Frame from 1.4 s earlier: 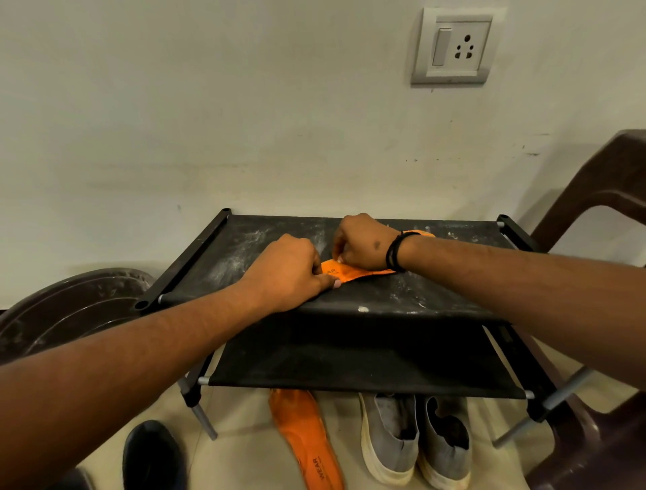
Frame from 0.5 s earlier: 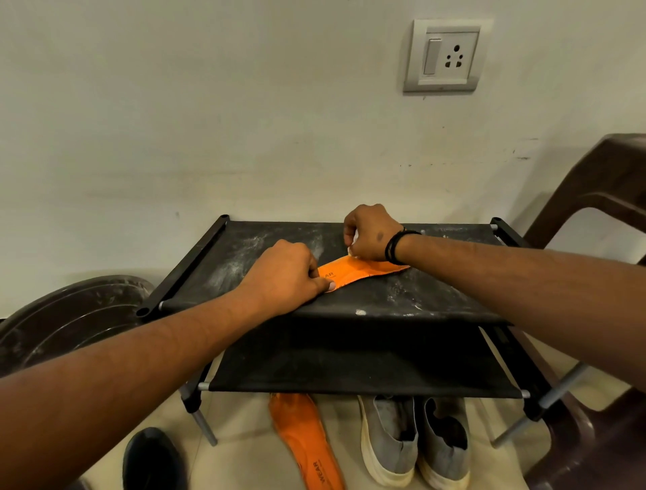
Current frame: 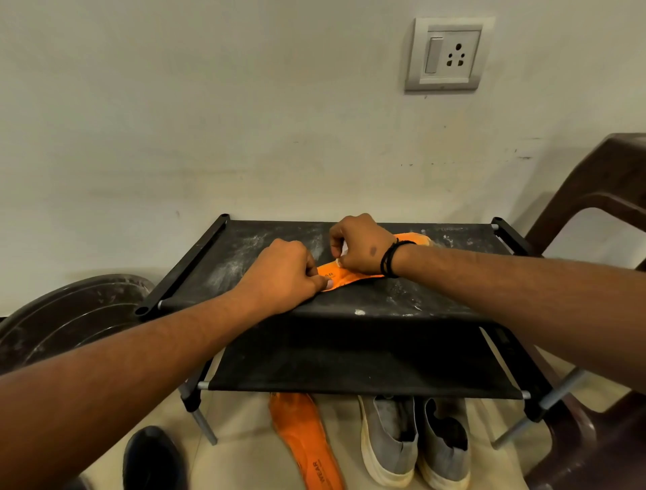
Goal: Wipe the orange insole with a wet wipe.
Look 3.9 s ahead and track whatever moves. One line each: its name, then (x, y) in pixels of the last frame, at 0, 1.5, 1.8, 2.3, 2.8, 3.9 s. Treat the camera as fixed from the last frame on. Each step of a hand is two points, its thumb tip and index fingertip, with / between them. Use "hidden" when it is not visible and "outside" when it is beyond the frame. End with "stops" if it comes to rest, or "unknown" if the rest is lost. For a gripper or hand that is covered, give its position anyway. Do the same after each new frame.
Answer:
orange insole: (348, 276) (330, 287) (347, 274) (344, 286) (359, 267) (339, 259)
white wet wipe: (342, 254) (338, 269) (362, 267) (337, 269) (361, 242) (349, 269)
left hand: (330, 280)/(316, 287) (325, 282)/(311, 286) (329, 283)/(315, 287) (326, 282)/(312, 288) (338, 282)/(319, 276) (345, 280)/(338, 271)
right hand: (344, 259)/(336, 261) (342, 276)/(334, 281) (365, 270)/(361, 268) (334, 286)/(330, 280) (361, 248)/(352, 242) (353, 263)/(342, 262)

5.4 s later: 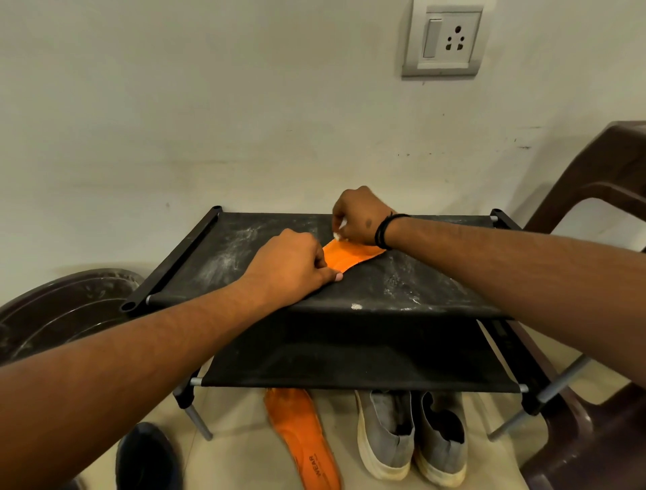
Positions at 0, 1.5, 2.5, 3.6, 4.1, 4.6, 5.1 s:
white wet wipe: (338, 233) (358, 249) (360, 254) (362, 252) (355, 253) (344, 253) (362, 243)
left hand: (342, 272)/(326, 274) (341, 275)/(325, 272) (342, 275)/(323, 270) (344, 273)/(329, 258) (337, 271)/(326, 253) (308, 261)/(319, 241) (315, 259)/(326, 263)
right hand: (338, 235)/(336, 238) (357, 252)/(351, 252) (358, 262)/(352, 265) (363, 256)/(357, 256) (355, 255)/(348, 255) (349, 257)/(338, 242) (364, 244)/(359, 246)

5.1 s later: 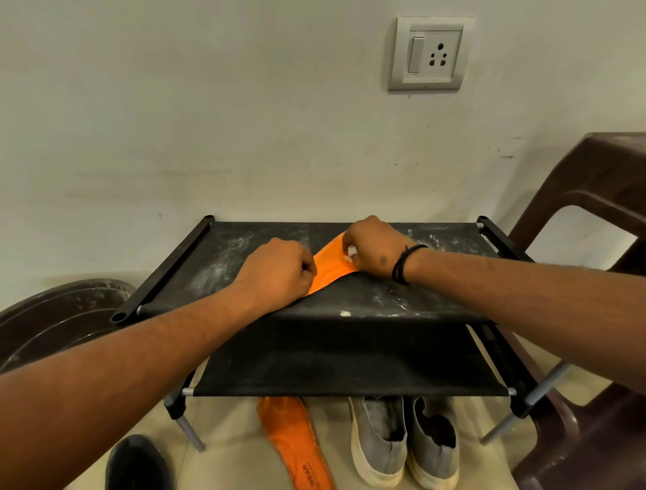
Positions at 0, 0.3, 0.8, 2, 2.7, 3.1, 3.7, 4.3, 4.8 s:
orange insole: (331, 262) (322, 261) (336, 259) (345, 277) (346, 279) stops
white wet wipe: (351, 252) (339, 268) (368, 225) (369, 261) (366, 263) (370, 268) (363, 257) (346, 251) (344, 246)
left hand: (305, 268)/(317, 271) (324, 278)/(315, 278) (329, 279)/(314, 270) (350, 284)/(341, 298) (362, 297)/(354, 286) stops
right hand: (353, 252)/(349, 254) (341, 272)/(333, 274) (365, 233)/(356, 230) (369, 258)/(356, 263) (370, 260)/(363, 262) (360, 269)/(360, 270) (353, 263)/(351, 259) (343, 253)/(340, 251) (339, 251)/(339, 254)

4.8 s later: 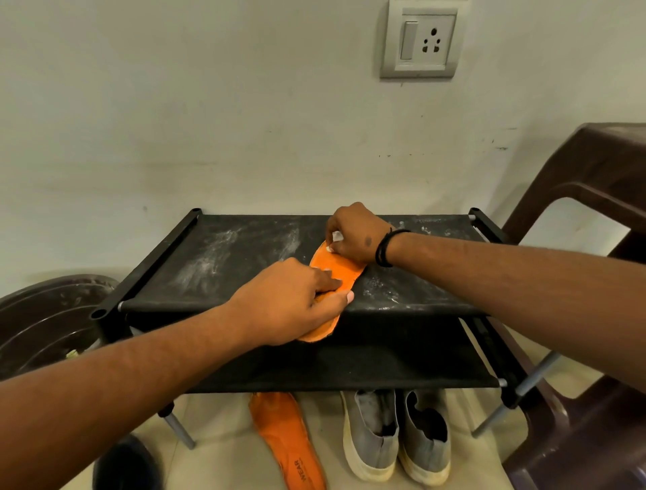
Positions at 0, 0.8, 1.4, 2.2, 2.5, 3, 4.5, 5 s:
orange insole: (339, 275) (338, 276) (337, 278) (326, 267) (336, 275) (338, 272) (326, 266) (326, 266)
white wet wipe: (335, 239) (326, 241) (316, 242) (351, 259) (360, 247) (366, 240) (361, 253) (354, 251)
left hand: (352, 292)/(346, 279) (350, 292)/(345, 285) (349, 290)/(339, 297) (349, 290)/(346, 284) (350, 291)/(346, 282) (354, 294)/(343, 289) (346, 291)/(350, 296) (346, 289)/(351, 294)
right hand: (330, 245)/(330, 248) (323, 247)/(322, 252) (316, 247)/(316, 253) (343, 272)/(347, 275) (351, 259)/(353, 257) (356, 247)/(357, 243) (349, 263)/(350, 262) (347, 255)/(345, 256)

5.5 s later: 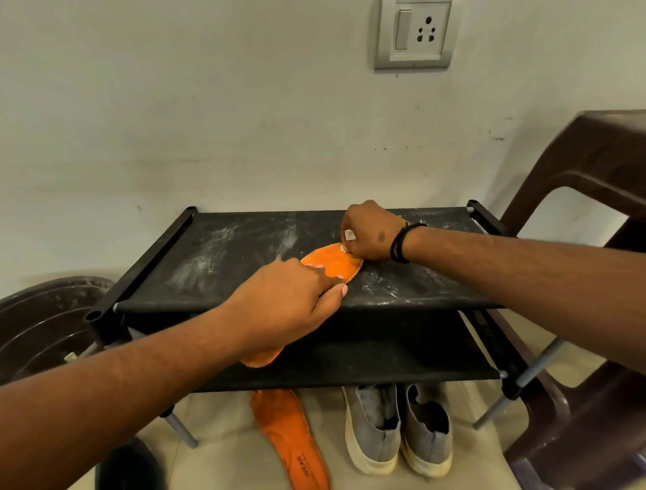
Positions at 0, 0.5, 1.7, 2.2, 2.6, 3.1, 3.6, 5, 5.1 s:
orange insole: (326, 263) (329, 263) (326, 266) (323, 266) (329, 274) (333, 279) (322, 267) stops
white wet wipe: (349, 237) (349, 238) (339, 239) (341, 235) (319, 246) (310, 252) (336, 239) (355, 232) (349, 229)
left hand: (345, 283)/(329, 304) (350, 279)/(354, 279) (351, 312)/(348, 274) (351, 310)/(345, 275) (350, 306)/(343, 280) stops
right hand: (346, 243)/(343, 243) (344, 243)/(341, 243) (343, 242)/(344, 247) (341, 238)/(346, 242) (323, 251)/(328, 256) (310, 256)/(317, 262) (336, 240)/(342, 247) (352, 240)/(351, 238) (346, 236)/(345, 236)

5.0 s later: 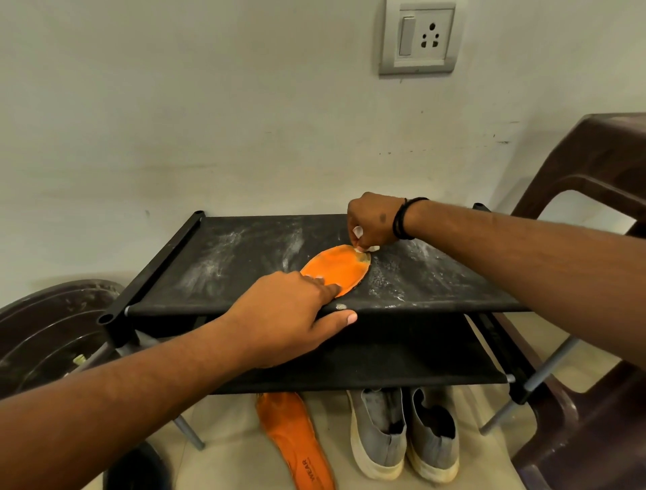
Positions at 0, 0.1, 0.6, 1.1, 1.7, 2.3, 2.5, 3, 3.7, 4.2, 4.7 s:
white wet wipe: (359, 236) (353, 233) (362, 236) (359, 233) (309, 250) (319, 247) (354, 230) (352, 237) (349, 243) (348, 249) (353, 250)
right hand: (357, 244)/(356, 242) (351, 240)/(350, 240) (356, 250)/(357, 249) (354, 237)/(354, 243) (309, 257)/(308, 262) (318, 256)/(317, 262) (351, 237)/(351, 243) (350, 242)/(351, 248) (346, 250)/(347, 252) (346, 255)/(358, 257) (351, 257)/(364, 262)

